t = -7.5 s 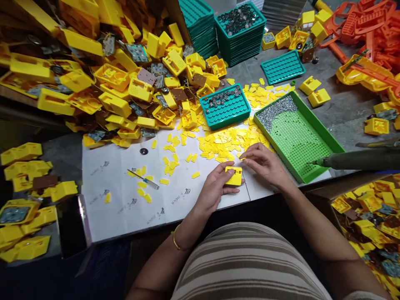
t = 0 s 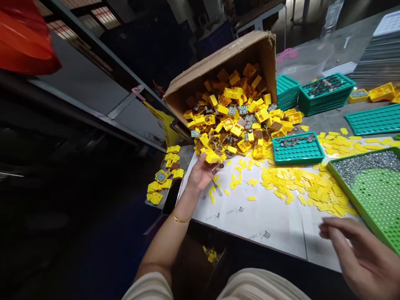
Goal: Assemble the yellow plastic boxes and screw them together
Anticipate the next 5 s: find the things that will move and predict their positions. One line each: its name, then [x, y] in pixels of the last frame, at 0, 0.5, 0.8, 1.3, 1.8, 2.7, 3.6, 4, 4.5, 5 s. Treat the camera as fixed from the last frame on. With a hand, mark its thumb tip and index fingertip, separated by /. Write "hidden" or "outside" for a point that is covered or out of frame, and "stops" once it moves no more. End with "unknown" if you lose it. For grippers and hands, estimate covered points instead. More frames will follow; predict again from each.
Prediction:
yellow plastic box: [211, 156] [230, 170] [220, 163] [222, 163] [218, 164] [292, 224] [301, 224] [303, 222] [306, 226] [308, 228]
small circuit board with wired speaker: hidden [248, 167] [241, 167] [245, 164] [234, 161] [311, 215] [316, 215] [319, 212] [318, 214] [322, 213]
yellow plastic box with attached circuit board: hidden hidden [247, 193] [257, 187] stops
left hand: [208, 151]/[212, 155] [219, 162]/[238, 163] [211, 156]/[229, 158] [214, 156]/[230, 160] [207, 156]/[226, 157] [288, 219]/[294, 220] [298, 220]/[304, 221] [300, 217]/[305, 218] [306, 232]/[307, 221] [312, 244]/[306, 219]
right hand: [326, 230]/[324, 223] [258, 163]/[250, 158] [254, 174]/[250, 169] [255, 167]/[254, 162] [259, 166]/[258, 154] [369, 248]/[353, 231] [338, 228]/[333, 221] [340, 238]/[335, 226] [340, 238]/[331, 231] [321, 238]/[318, 231]

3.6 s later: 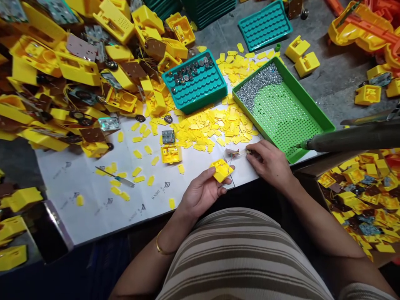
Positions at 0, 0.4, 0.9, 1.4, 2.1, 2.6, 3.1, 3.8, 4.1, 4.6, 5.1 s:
small circuit board with wired speaker: [232, 153] [233, 150] [234, 151] [232, 152] [239, 155] [232, 156] [235, 161] [227, 157] [218, 186] [218, 193] [225, 194]
left hand: [217, 168]/[224, 165] [218, 165]/[223, 162] [224, 176]/[226, 163] [230, 183]/[225, 162] [234, 184]/[227, 158] [230, 178]/[220, 163] [229, 181]/[222, 170] [227, 174]/[226, 169] [220, 177]/[220, 160] [220, 176]/[223, 162] [221, 168]/[228, 164]
right hand: [248, 155]/[245, 150] [250, 162]/[247, 155] [251, 161]/[245, 159] [236, 173]/[234, 168] [233, 177]/[233, 175] [238, 185]/[224, 182] [233, 167]/[231, 156] [229, 166]/[238, 153] [227, 182]/[222, 180] [229, 191]/[219, 194] [234, 190]/[226, 194]

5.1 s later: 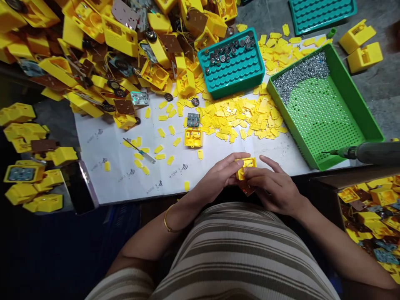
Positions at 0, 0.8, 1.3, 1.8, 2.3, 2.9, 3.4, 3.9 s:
yellow plastic box: [246, 167] [243, 163] [242, 164] [242, 167] [242, 169] [243, 170] [241, 171] [249, 157]
small circuit board with wired speaker: [246, 187] [239, 188] [241, 183] [241, 182] [241, 181] [242, 174] [240, 172] [249, 157]
left hand: [244, 160]/[250, 157] [247, 168]/[246, 157] [243, 167]/[246, 153] [241, 179]/[247, 158] [240, 178]/[249, 161] [243, 183]/[249, 159] [244, 174]/[248, 160] [251, 159]/[248, 143]
right hand: [254, 185]/[246, 187] [248, 185]/[241, 189] [248, 186]/[240, 183] [251, 186]/[240, 183] [251, 186]/[244, 181] [255, 178]/[245, 171] [248, 173]/[240, 171] outside

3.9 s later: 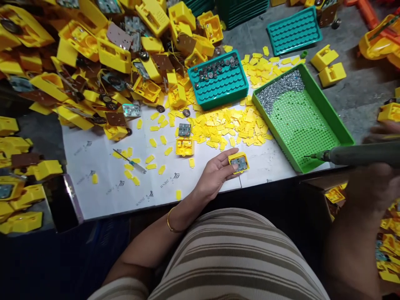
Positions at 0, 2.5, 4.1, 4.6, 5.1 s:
yellow plastic box: [238, 163] [269, 163] [247, 160] [235, 162] [214, 161]
electric screwdriver: [364, 155] [394, 157] outside [371, 154] [371, 154]
small circuit board with wired speaker: [239, 163] [269, 164] [247, 160] hidden hidden
left hand: [240, 165]/[237, 150] [278, 165]/[273, 156] [238, 146]/[249, 150] [235, 165]/[235, 147] [214, 166]/[217, 148]
right hand: [378, 149]/[398, 121] [339, 159]/[331, 135] outside [247, 88]/[237, 78] [213, 75]/[212, 77]

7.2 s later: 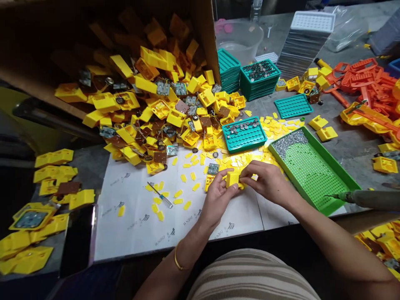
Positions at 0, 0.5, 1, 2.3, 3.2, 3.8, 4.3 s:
yellow plastic box: [234, 179] [229, 177] [226, 172] [234, 187] [215, 197] [230, 202] [251, 196]
small yellow battery cover: hidden hidden hidden hidden hidden [247, 179] [257, 193]
left hand: [242, 184]/[233, 171] [231, 179]/[226, 168] [227, 174]/[225, 167] [238, 191]/[233, 180] [218, 201]/[211, 186] [233, 202]/[225, 192] [260, 196]/[256, 189]
right hand: [242, 179]/[243, 181] [236, 129]/[237, 131] [239, 143]/[238, 143] [234, 187]/[232, 179] [225, 177]/[224, 177] [245, 177]/[248, 177] [257, 201]/[262, 198]

